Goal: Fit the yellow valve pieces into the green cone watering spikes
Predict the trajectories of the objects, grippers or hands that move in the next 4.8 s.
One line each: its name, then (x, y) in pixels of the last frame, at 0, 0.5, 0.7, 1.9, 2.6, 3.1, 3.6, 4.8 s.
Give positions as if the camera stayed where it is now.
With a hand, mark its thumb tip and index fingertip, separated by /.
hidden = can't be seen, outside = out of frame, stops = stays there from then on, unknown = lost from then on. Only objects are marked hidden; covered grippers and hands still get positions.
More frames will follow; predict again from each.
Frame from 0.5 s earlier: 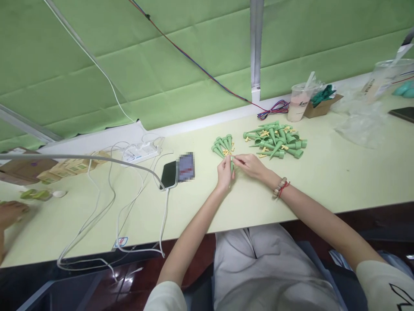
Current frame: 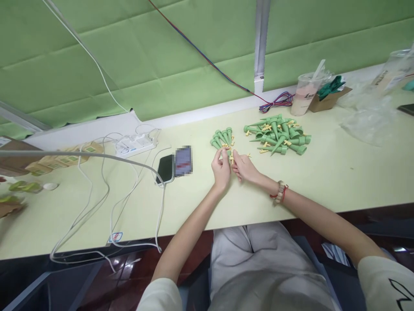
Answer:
green cone watering spike: (230, 160) (221, 160) (223, 160) (222, 158) (223, 161) (222, 154) (219, 158) (223, 159)
yellow valve piece: (232, 160) (225, 155) (227, 156) (225, 154) (228, 158) (226, 156) (223, 155) (227, 156)
left hand: (227, 150)/(230, 151) (218, 145)/(224, 148) (219, 146)/(225, 149) (218, 144)/(229, 155) (221, 145)/(233, 158) (216, 150)/(224, 150) (216, 143)/(224, 149) (221, 148)/(226, 155)
right hand: (232, 150)/(237, 168) (227, 161)/(226, 154) (228, 159)/(225, 157) (228, 154)/(227, 153) (229, 159)/(230, 161) (227, 154)/(227, 159) (224, 157)/(226, 158) (229, 155)/(233, 166)

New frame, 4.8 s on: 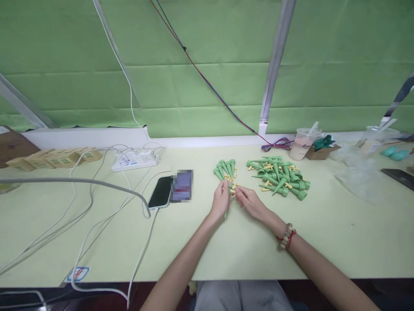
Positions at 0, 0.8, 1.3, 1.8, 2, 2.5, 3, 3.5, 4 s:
left hand: (229, 180)/(232, 188) (228, 187)/(231, 188) (221, 183)/(228, 183) (225, 184)/(230, 183) (226, 184)/(230, 184) (224, 179)/(231, 183) (231, 179)/(231, 189) (234, 183)/(237, 189) (232, 180)/(235, 197)
right hand: (236, 189)/(238, 201) (233, 194)/(237, 205) (230, 198)/(232, 203) (230, 196)/(232, 199) (231, 196)/(230, 200) (233, 196)/(232, 189) (237, 193)/(234, 195) (235, 187)/(240, 202) (236, 197)/(236, 194)

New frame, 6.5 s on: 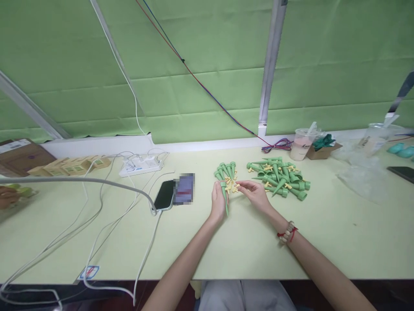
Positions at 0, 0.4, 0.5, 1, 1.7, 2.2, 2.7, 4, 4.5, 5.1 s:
green cone watering spike: (224, 194) (227, 194) (228, 193) (228, 192) (228, 193) (229, 193) (230, 193) (229, 193) (231, 191) (291, 166)
yellow valve piece: (228, 187) (231, 189) (232, 191) (232, 190) (231, 189) (232, 192) (233, 192) (232, 193) (236, 189) (292, 170)
left hand: (218, 180)/(227, 184) (223, 184)/(230, 184) (226, 185)/(231, 185) (224, 184)/(229, 183) (225, 182)/(230, 184) (227, 182)/(231, 185) (227, 184)/(231, 185) (227, 184)/(231, 185) (232, 189)/(233, 181) (235, 194)/(234, 190)
right hand: (237, 187)/(235, 184) (235, 192)/(235, 190) (235, 190)/(236, 196) (237, 187)/(234, 190) (236, 189)/(233, 191) (235, 192)/(234, 192) (235, 193)/(234, 192) (234, 190)/(237, 202) (233, 191)/(232, 190) (284, 166)/(293, 162)

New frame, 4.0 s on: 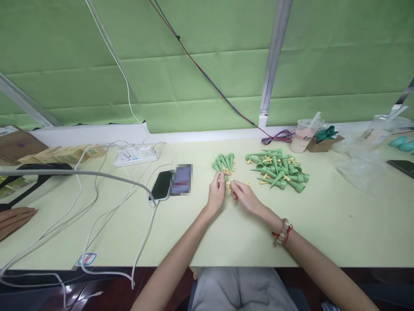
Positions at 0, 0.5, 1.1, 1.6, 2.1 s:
green cone watering spike: (226, 185) (228, 183) (290, 158) (286, 159) (283, 160)
yellow valve piece: (229, 185) (233, 181) (291, 162) (289, 160) (286, 163)
left hand: (224, 175)/(228, 177) (229, 180)/(230, 173) (232, 186)/(231, 181) (226, 183)/(225, 177) (223, 181)/(227, 175)
right hand: (231, 181)/(234, 193) (230, 183)/(229, 181) (283, 158)/(292, 154) (280, 159)/(289, 155) (280, 161)/(285, 151)

